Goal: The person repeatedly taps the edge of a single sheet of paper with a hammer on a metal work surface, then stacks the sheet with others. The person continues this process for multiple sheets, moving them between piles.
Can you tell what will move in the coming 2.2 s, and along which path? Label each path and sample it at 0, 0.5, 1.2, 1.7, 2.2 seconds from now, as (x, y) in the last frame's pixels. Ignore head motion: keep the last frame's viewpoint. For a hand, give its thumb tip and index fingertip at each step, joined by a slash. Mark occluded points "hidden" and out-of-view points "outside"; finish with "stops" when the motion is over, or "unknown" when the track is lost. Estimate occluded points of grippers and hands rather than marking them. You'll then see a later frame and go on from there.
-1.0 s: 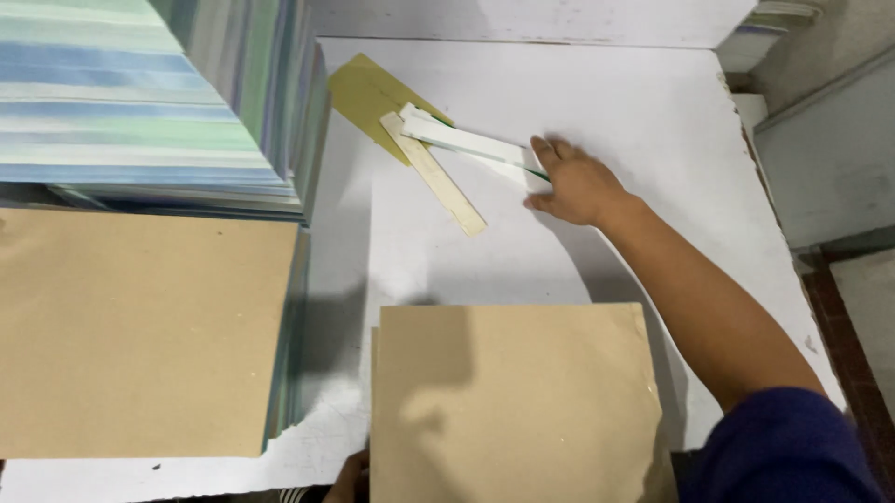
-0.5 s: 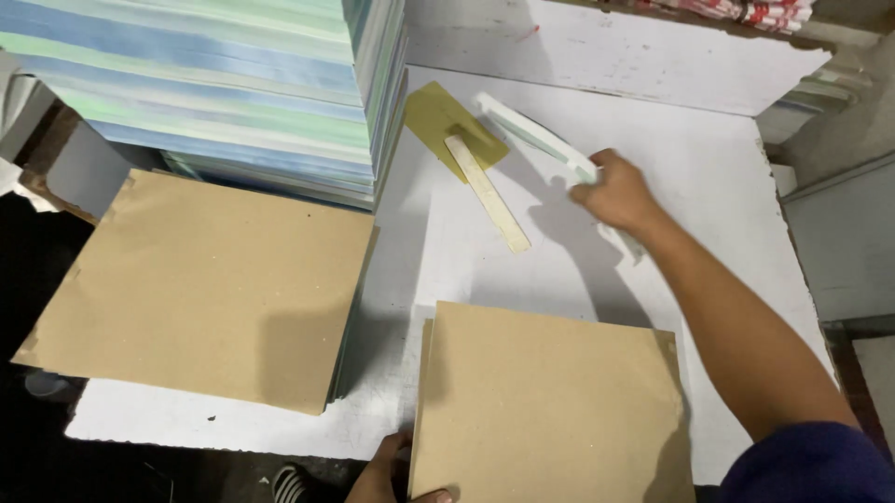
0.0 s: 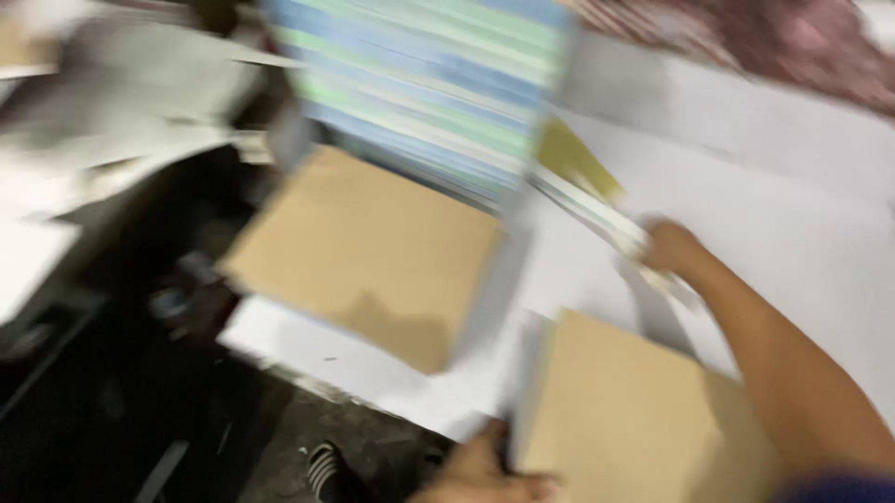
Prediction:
bunch of white paper strips: (604, 224) (440, 147) outside hidden hidden
left hand: (548, 474)/(513, 410) (567, 339)/(572, 244) outside unknown

